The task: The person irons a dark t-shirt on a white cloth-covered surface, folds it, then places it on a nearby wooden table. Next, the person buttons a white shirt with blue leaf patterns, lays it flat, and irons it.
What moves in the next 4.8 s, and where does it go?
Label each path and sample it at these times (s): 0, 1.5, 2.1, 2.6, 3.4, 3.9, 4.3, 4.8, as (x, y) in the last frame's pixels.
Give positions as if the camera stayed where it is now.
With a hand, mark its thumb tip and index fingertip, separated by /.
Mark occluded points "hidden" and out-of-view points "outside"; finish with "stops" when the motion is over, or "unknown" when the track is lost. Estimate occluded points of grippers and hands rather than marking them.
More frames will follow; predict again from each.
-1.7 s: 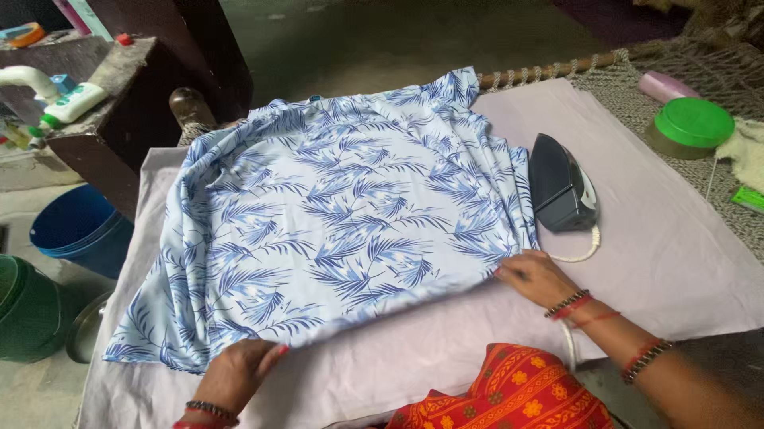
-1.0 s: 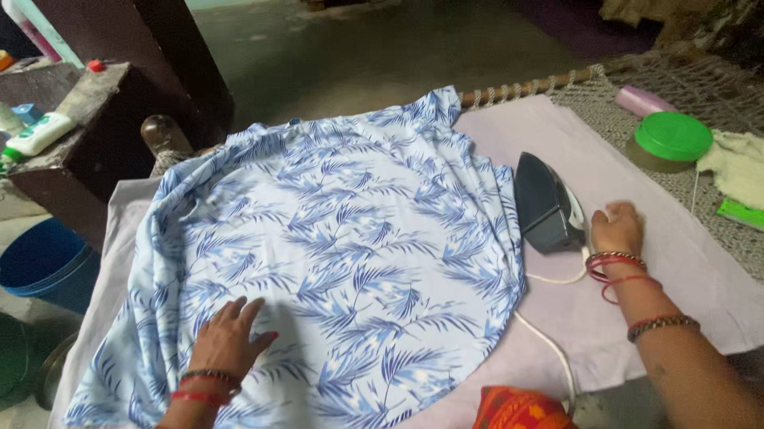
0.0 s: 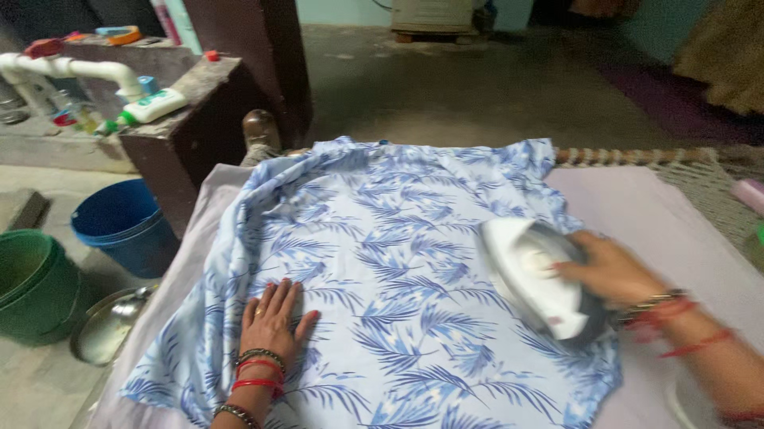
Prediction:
white and grey electric iron: (540, 280) (505, 233) (480, 272) (384, 293) (311, 361) (313, 416) (388, 308) (503, 252)
left hand: (317, 313)/(295, 281) (299, 311)/(283, 282) (301, 307)/(286, 278) (276, 306)/(266, 281) (214, 320)/(217, 295) (218, 316)/(217, 293) (274, 304)/(269, 279) (315, 317)/(310, 288)
right hand: (559, 270)/(568, 242) (505, 225)/(518, 225) (489, 271)/(492, 256) (394, 296)/(390, 275) (329, 376)/(316, 348) outside/(331, 407) (410, 310)/(402, 284) (524, 254)/(520, 229)

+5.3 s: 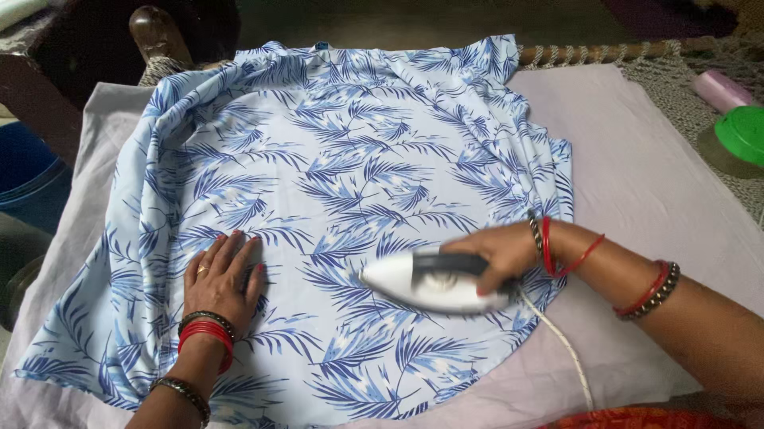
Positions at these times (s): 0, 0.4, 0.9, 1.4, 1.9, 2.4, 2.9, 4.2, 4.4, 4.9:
white and grey electric iron: (439, 282) (418, 337) (446, 180) (364, 164) (252, 175) (265, 190) (448, 148) (357, 309) (352, 308) (389, 219)
left hand: (259, 270)/(253, 238) (257, 269)/(251, 237) (256, 273)/(248, 240) (254, 274)/(249, 241) (253, 272)/(247, 239) (253, 270)/(237, 243) stops
right hand: (485, 298)/(448, 278) (472, 345)/(436, 327) (458, 176)/(469, 146) (367, 155)/(379, 132) (255, 167)/(258, 143) (275, 182)/(271, 155) (454, 139)/(466, 117) (394, 326)/(370, 287) (389, 319)/(365, 279) (411, 220)/(401, 186)

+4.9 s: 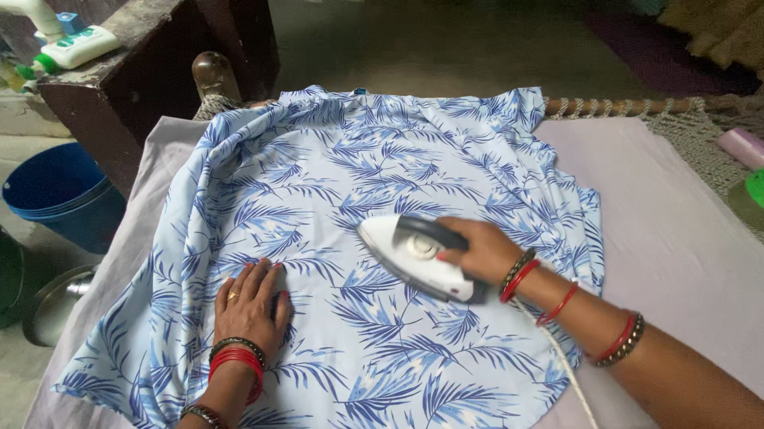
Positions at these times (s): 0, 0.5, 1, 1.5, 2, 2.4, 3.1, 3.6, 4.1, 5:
white and grey electric iron: (420, 256) (444, 210) (485, 187) (447, 176) (335, 196) (317, 278) (368, 324) (498, 197) (466, 211) (414, 320)
left hand: (283, 297)/(276, 264) (284, 295)/(278, 263) (285, 295)/(278, 263) (286, 296)/(278, 263) (263, 287)/(236, 257) (214, 290)/(200, 250) (238, 287)/(225, 257) (247, 294)/(241, 273) (299, 298)/(288, 265) (308, 302)/(302, 266)
right hand: (442, 259)/(433, 225) (457, 205)/(463, 178) (484, 175)/(507, 161) (442, 163)/(464, 152) (334, 188)/(344, 162) (333, 277)/(320, 242) (394, 335)/(371, 291) (509, 190)/(523, 162) (491, 210)/(491, 178) (661, 262)/(673, 251)

